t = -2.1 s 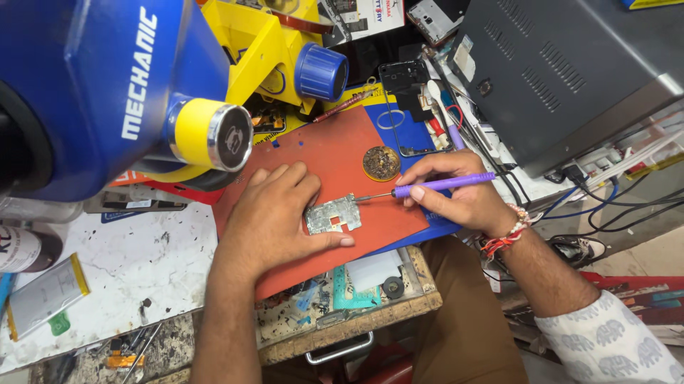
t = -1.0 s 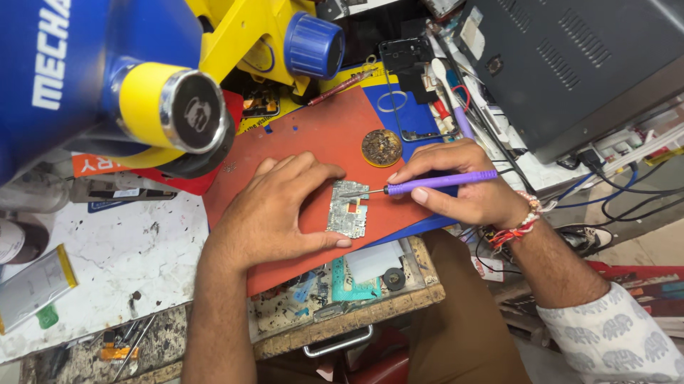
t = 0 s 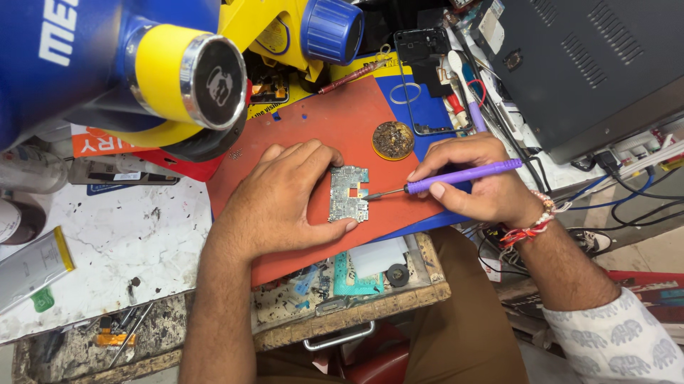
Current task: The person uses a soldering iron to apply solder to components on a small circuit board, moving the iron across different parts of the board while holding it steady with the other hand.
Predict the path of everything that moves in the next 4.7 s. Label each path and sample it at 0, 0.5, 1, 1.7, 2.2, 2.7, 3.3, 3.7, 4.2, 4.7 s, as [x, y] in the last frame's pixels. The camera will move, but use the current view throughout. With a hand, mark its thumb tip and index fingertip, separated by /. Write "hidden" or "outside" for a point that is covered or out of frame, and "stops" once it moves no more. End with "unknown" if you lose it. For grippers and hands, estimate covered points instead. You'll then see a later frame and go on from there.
left hand: [351, 226]/[334, 172] [352, 228]/[333, 171] [352, 230]/[334, 169] [344, 234]/[331, 164] stops

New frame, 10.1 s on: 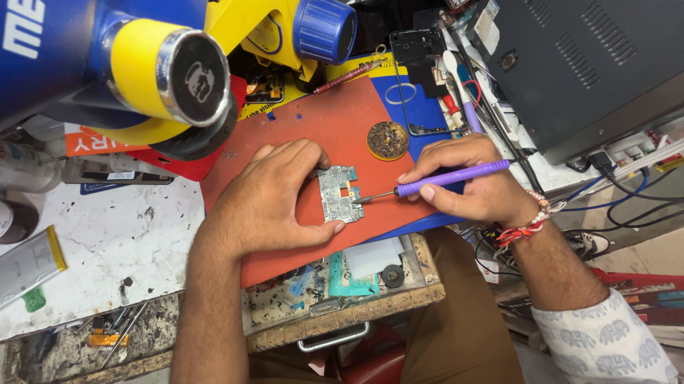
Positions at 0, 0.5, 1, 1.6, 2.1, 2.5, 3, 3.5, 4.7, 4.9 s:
purple-handled soldering iron: [434, 182] [438, 180] [442, 180] [441, 178] [444, 178] [426, 172] [435, 169] [427, 170] [427, 158] [429, 160]
left hand: [336, 229]/[319, 173] [335, 228]/[318, 175] [335, 228]/[318, 175] [337, 228]/[319, 176] [337, 231]/[321, 177] [325, 225]/[313, 171] [343, 216]/[321, 162] [339, 221]/[317, 168] [338, 217]/[319, 159] [336, 220]/[319, 161]
right hand: [424, 192]/[410, 182] [426, 189]/[415, 181] [431, 187]/[422, 180] [429, 187]/[419, 179] [431, 188]/[419, 180] [419, 180]/[404, 172] [417, 181]/[405, 172] [414, 181]/[401, 171] [417, 167]/[401, 159] [417, 168]/[402, 161]

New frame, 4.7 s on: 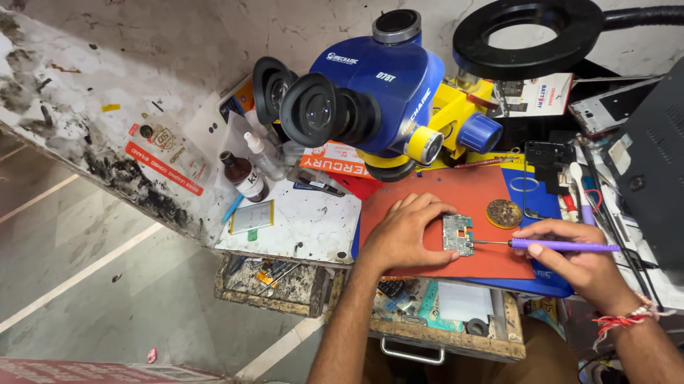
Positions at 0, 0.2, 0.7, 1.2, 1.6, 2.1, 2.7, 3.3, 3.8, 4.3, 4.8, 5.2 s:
purple-handled soldering iron: [546, 244] [547, 246] [545, 245] [540, 239] [550, 256] [554, 264] [550, 259] [594, 242] [584, 243] [557, 261] stops
small circuit board: [457, 236] [458, 236] [462, 237] [460, 234] [465, 242] stops
left hand: [454, 260]/[453, 213] [452, 260]/[453, 214] [456, 261]/[458, 216] [453, 256]/[456, 212] [456, 263]/[460, 221] [457, 271]/[469, 228] stops
right hand: [534, 248]/[520, 238] [534, 249]/[520, 240] [531, 248]/[517, 238] [527, 244]/[515, 233] [534, 259]/[526, 249] [535, 268]/[528, 259] [533, 265]/[524, 255] [569, 234]/[565, 226] [558, 235]/[553, 228] [536, 265]/[528, 256] stops

